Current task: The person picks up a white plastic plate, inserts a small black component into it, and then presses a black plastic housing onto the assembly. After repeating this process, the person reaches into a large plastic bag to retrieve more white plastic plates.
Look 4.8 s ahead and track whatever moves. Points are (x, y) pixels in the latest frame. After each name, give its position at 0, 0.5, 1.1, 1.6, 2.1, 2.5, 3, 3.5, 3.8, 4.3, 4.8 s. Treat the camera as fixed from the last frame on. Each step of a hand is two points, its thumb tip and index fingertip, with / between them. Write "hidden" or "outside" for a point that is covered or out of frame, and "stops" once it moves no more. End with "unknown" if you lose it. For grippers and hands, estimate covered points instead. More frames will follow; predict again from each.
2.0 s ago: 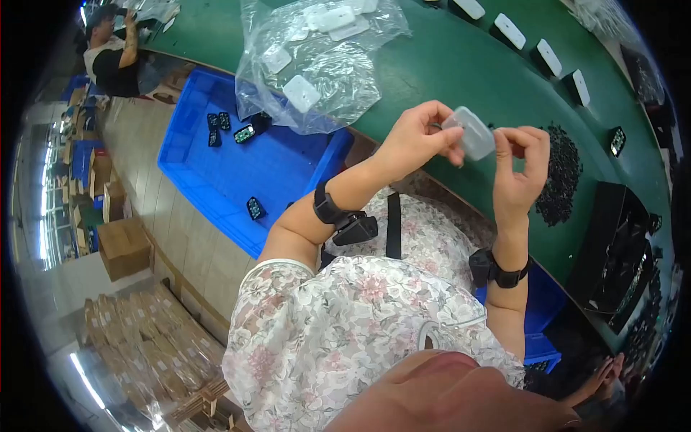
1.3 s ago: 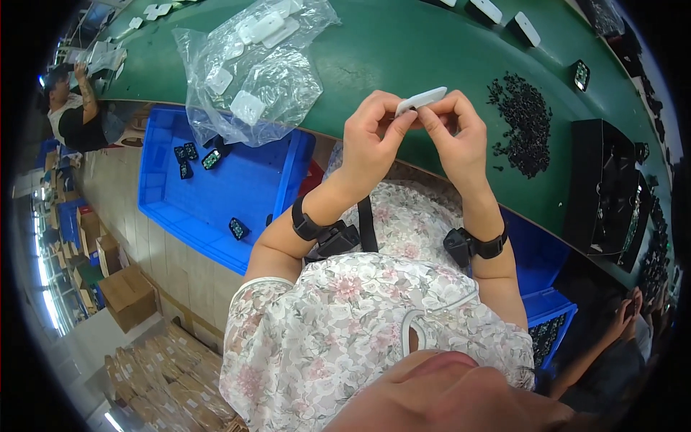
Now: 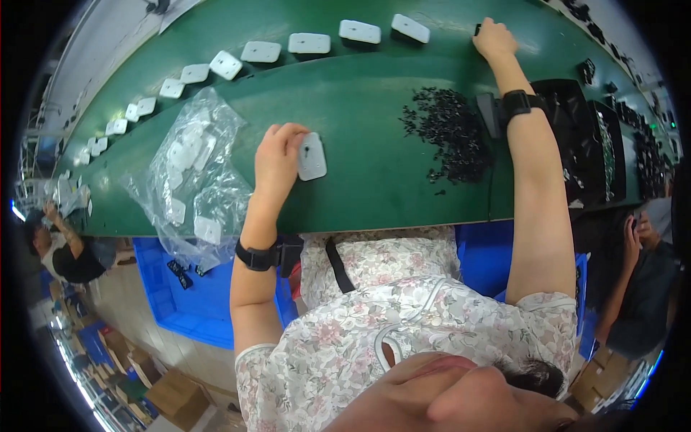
white plastic plate: (311, 157) (298, 167) (291, 172) (285, 176) (444, 36) (442, 33) (428, 36) stops
white plastic plate: hidden hidden hidden hidden hidden (193, 147) (186, 146) (297, 158) (353, 164) (351, 161) (337, 166)
black plastic housing: (482, 31) (347, 151) (297, 180) (284, 157) (460, 31) (451, 36) (422, 45) stops
small black component: hidden hidden hidden hidden hidden hidden hidden hidden hidden (376, 136) (351, 169)
left hand: (297, 132)/(300, 133) (308, 170)/(294, 142) (289, 186)/(300, 157) (309, 161)/(294, 141) (193, 188)/(188, 181) (192, 154)/(181, 137) (188, 165)/(181, 154) (285, 166)/(270, 132) (343, 170)/(351, 152) (344, 169)/(348, 158) (346, 181)/(341, 173)
right hand: (469, 37)/(485, 24) (367, 156)/(358, 135) (332, 168)/(311, 156) (323, 145)/(314, 116) (453, 28)/(457, 14) (439, 26)/(439, 20) (434, 70)/(440, 54) (440, 100)/(441, 93) (450, 94)/(451, 89) (387, 137)/(386, 128) (356, 169)/(353, 164)

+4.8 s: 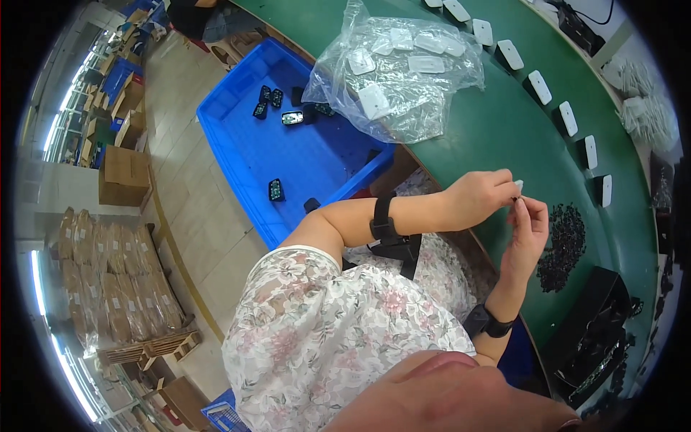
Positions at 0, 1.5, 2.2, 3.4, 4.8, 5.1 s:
white plastic plate: (517, 187) (515, 195) (539, 215) (510, 156) (487, 147) (485, 148)
black plastic housing: hidden hidden hidden (584, 333) (521, 187) (523, 176)
small black component: (517, 199) (495, 195) (508, 202) (498, 146) (483, 151) (482, 155)
left hand: (509, 200)/(515, 193) (493, 196)/(493, 194) (504, 201)/(510, 201) (506, 146)/(507, 127) (467, 152)/(484, 137) (466, 155)/(483, 140)
right hand: (521, 202)/(521, 197) (497, 201)/(500, 205) (513, 209)/(519, 216) (566, 346)/(586, 329) (513, 198)/(525, 142) (519, 195)/(525, 148)

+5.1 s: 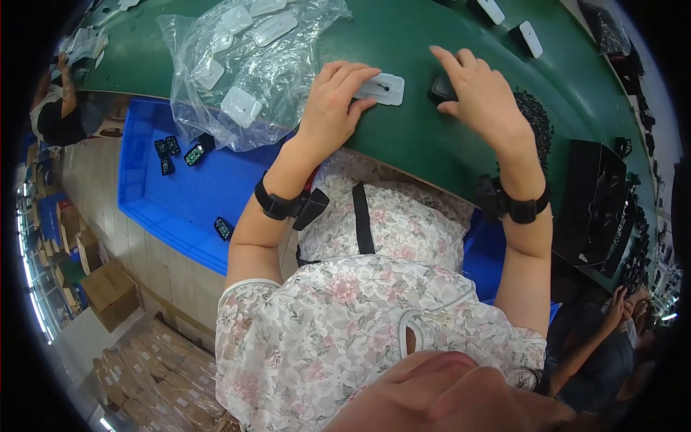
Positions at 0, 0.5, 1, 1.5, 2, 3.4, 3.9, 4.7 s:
white plastic plate: (380, 89) (407, 99) (417, 91) (427, 83) (572, 69) (538, 54) stops
white plastic plate: (275, 28) (275, 28) (275, 28) (275, 28) (275, 28) (423, 78) (475, 122) (478, 126)
black plastic housing: (445, 91) (421, 90) (403, 97) (424, 67) (580, 78) (528, 57) stops
small black component: hidden hidden hidden hidden hidden hidden (487, 122) (477, 134)
left hand: (368, 98)/(377, 72) (393, 105)/(401, 73) (369, 105)/(402, 84) (412, 88)/(406, 69) (251, 49)/(242, 34) (412, 69)/(421, 56) (465, 117)/(478, 109) (462, 132)/(466, 116)
right hand: (451, 106)/(433, 54) (444, 97)/(431, 68) (419, 105)/(409, 85) (442, 78)/(441, 53) (576, 66)/(583, 62) (510, 113)/(521, 115) (495, 133)/(502, 124) (488, 145)/(491, 147)

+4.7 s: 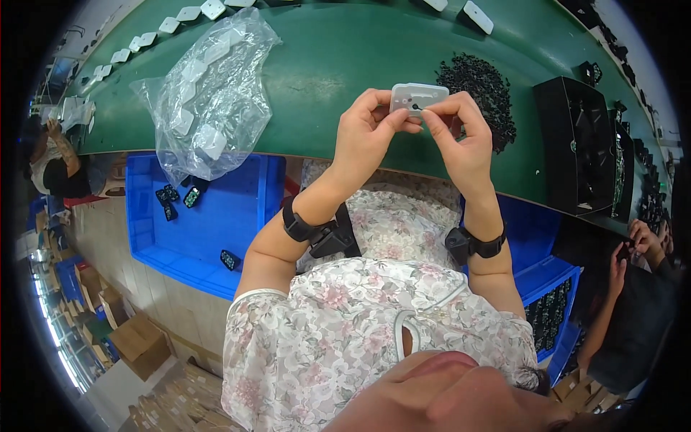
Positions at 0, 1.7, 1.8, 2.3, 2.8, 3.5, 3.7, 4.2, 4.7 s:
white plastic plate: (419, 100) (412, 110) (417, 111) (408, 121) (329, 79) (344, 79) (339, 95) (357, 104) (374, 96)
black plastic housing: hidden hidden hidden hidden (573, 121) (403, 113) (404, 110) (415, 113) (369, 108)
small black component: (416, 107) (409, 116) (413, 117) (408, 112) (380, 94) (347, 76) (342, 93) (358, 103) hidden
left hand: (402, 110)/(403, 94) (403, 117)/(400, 117) (405, 121)/(401, 122) (390, 99)/(399, 89) (334, 67)/(323, 56) (326, 93)/(327, 63) (320, 107)/(321, 76) (334, 114)/(337, 79) (325, 119)/(347, 93)
right hand: (429, 113)/(433, 114) (408, 118)/(422, 113) (418, 120)/(438, 102) (450, 130)/(464, 117) (567, 125)/(581, 117) (402, 121)/(410, 94) (400, 109)/(404, 96) (419, 124)/(416, 94) (374, 114)/(360, 91)

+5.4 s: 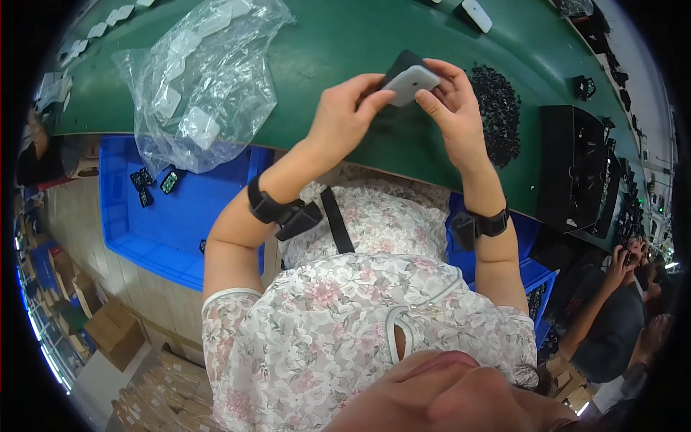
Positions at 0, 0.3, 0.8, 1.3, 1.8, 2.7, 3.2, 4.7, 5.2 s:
white plastic plate: (411, 85) (499, 35) (514, 37) (502, 25) stops
white plastic plate: hidden hidden hidden (170, 52) (345, 88) (445, 102) (447, 108) (438, 112) (434, 116)
black plastic housing: (404, 68) (496, 20) (505, 40) (493, 29) stops
small black component: hidden hidden hidden hidden hidden (470, 107) (450, 117) (435, 117) (402, 95)
left hand: (391, 94)/(384, 79) (399, 76)/(397, 55) (181, 87)/(183, 72) (169, 55)/(167, 46) (320, 85)/(327, 75) (429, 100)/(449, 92) (437, 114)/(452, 107) (428, 119)/(429, 112) (423, 121)/(421, 121)
right hand: (421, 88)/(426, 58) (503, 35)/(506, 16) (513, 31)/(508, 24) (522, 66)/(525, 51) (482, 99)/(490, 95) (479, 112)/(474, 99) (454, 125)/(461, 111) (438, 117)/(444, 120) (432, 124)/(446, 115)

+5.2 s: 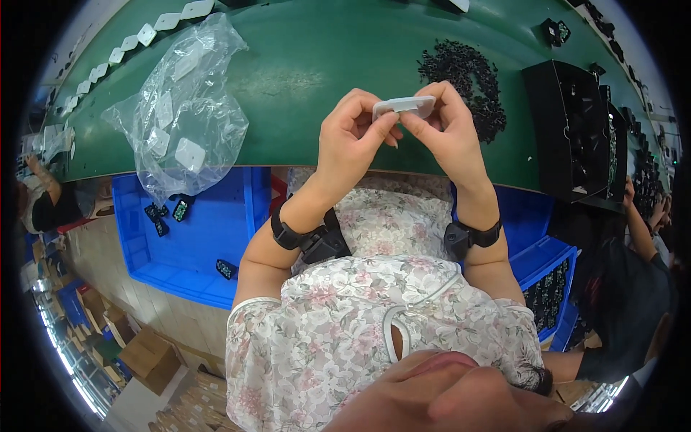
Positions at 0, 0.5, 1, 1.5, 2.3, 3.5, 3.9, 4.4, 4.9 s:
white plastic plate: (404, 107) (346, 88) (303, 72) (318, 69) hidden (476, 13) (490, 13) (473, 4) (473, 4)
white plastic plate: hidden hidden hidden hidden hidden hidden hidden (206, 49) (166, 65)
black plastic housing: hidden hidden (569, 88) (417, 121) (345, 92) (485, 17) (481, 19) (465, 11) (465, 11)
small black component: (371, 92) (344, 82) (306, 65) (325, 66) hidden hidden hidden hidden hidden
left hand: (393, 114)/(391, 114) (329, 74)/(334, 66) (316, 64)/(294, 46) (311, 84)/(308, 48) (303, 111)/(324, 82) (299, 96)/(297, 74) (163, 130)/(166, 125) (195, 62)/(190, 44) (176, 58)/(158, 50)
right hand: (404, 115)/(418, 103) (476, 117)/(485, 90) (569, 92)/(578, 80) (437, 135)/(444, 95) (350, 102)/(338, 78) (478, 11)/(473, 1) (491, 4)/outside (518, 34)/(510, 18) (463, 93)/(467, 78)

